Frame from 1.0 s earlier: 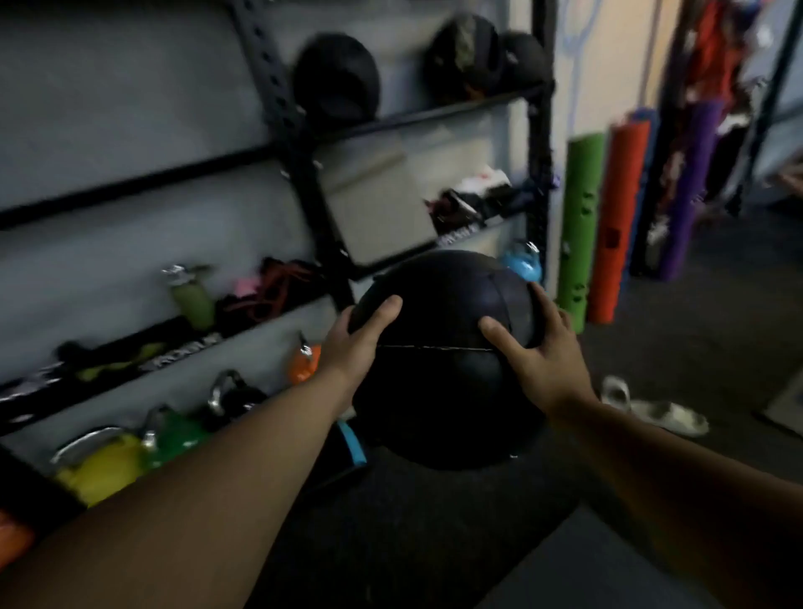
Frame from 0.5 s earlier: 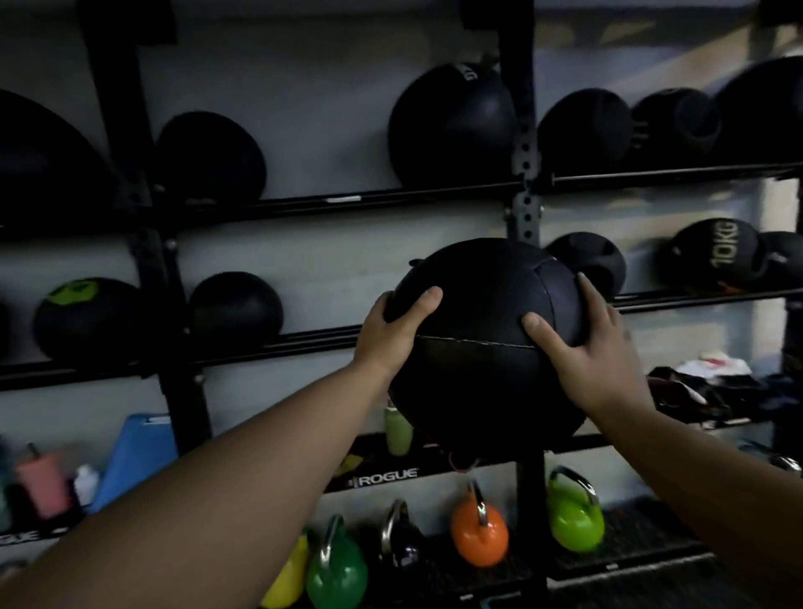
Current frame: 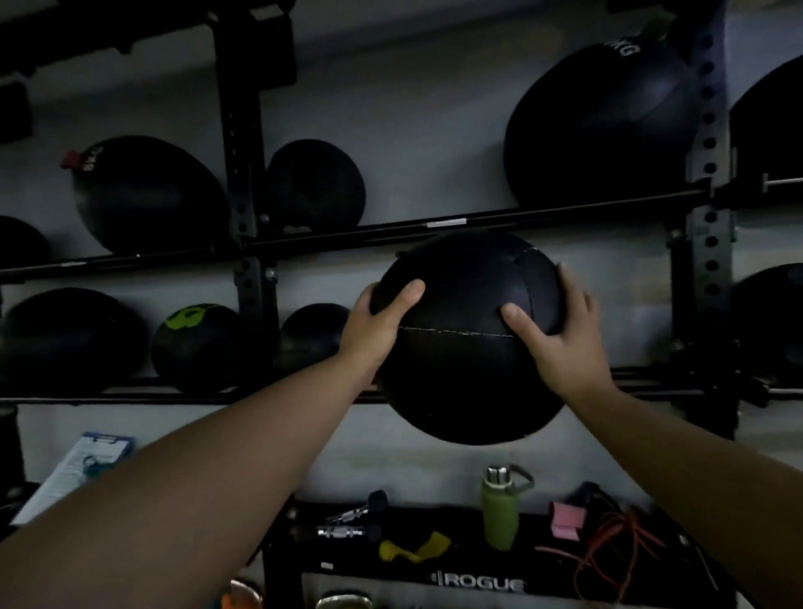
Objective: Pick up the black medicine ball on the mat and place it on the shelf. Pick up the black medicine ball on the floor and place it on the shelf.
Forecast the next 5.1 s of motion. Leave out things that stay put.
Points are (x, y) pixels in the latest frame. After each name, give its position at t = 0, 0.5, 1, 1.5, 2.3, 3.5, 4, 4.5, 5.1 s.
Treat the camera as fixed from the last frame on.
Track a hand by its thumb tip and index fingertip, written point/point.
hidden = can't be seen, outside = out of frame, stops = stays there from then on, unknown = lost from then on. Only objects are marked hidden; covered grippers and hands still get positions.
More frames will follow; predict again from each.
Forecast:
black medicine ball with white seam: (470, 337) (432, 331) (430, 334) (407, 333) stops
left hand: (424, 281)/(409, 283) (439, 322)/(402, 288) (431, 326)/(402, 290) (484, 356)/(484, 345) outside unknown
right hand: (505, 307)/(551, 261) (442, 317)/(462, 293) (441, 321)/(462, 297) (504, 345)/(527, 343) unknown

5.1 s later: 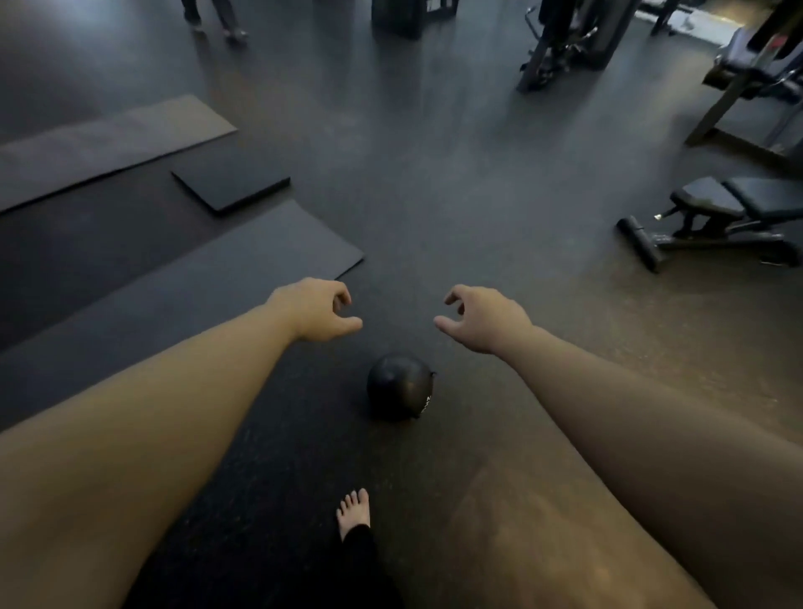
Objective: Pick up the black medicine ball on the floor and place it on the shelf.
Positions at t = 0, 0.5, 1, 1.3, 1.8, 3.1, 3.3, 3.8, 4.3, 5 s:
black medicine ball with small tab: (400, 385) (400, 385) (400, 385) (403, 387) (315, 370) hidden hidden hidden hidden hidden
left hand: (364, 319)/(348, 305) (371, 281)/(353, 278) (373, 351)/(356, 359) (378, 365)/(363, 385) (291, 357)/(273, 375) unknown
right hand: (432, 318)/(447, 303) (420, 275)/(424, 268) (395, 341)/(399, 337) (386, 353)/(392, 354) (301, 338)/(295, 327) unknown

